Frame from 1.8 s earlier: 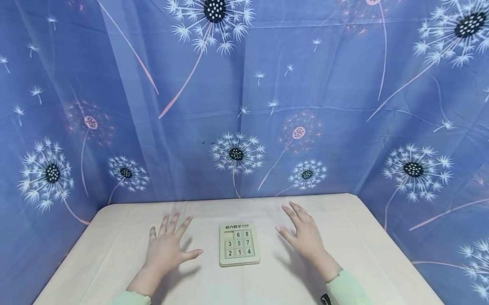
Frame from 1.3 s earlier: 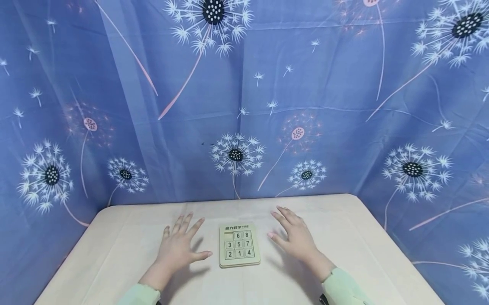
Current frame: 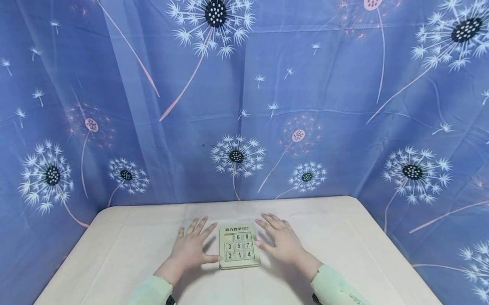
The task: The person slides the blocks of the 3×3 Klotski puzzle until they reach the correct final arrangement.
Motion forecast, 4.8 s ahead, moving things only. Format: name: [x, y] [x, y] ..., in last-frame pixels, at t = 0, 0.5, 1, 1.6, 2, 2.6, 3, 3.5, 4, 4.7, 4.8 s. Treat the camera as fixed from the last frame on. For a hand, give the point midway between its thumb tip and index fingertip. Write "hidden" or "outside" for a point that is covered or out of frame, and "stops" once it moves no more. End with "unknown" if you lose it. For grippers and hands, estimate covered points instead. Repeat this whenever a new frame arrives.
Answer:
right hand: [259, 230] [254, 234] [250, 238] [245, 244] unknown

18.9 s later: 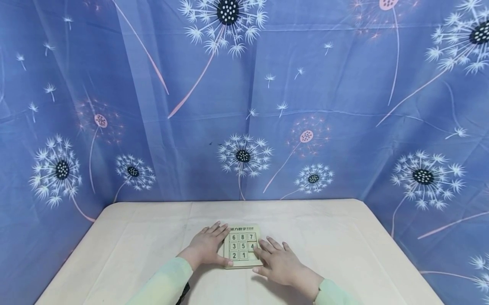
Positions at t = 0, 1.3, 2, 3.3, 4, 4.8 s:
right hand: [256, 259] [256, 258] [250, 269] [254, 268] unknown

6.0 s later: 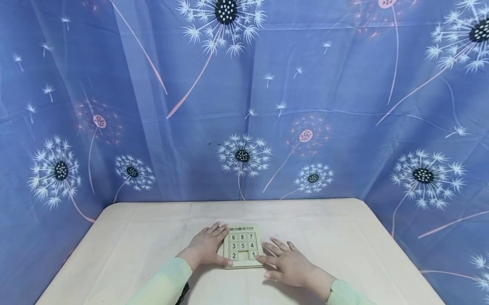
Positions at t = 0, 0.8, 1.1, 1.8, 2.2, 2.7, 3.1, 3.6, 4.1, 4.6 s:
right hand: [262, 267] [253, 261] [248, 263] unknown

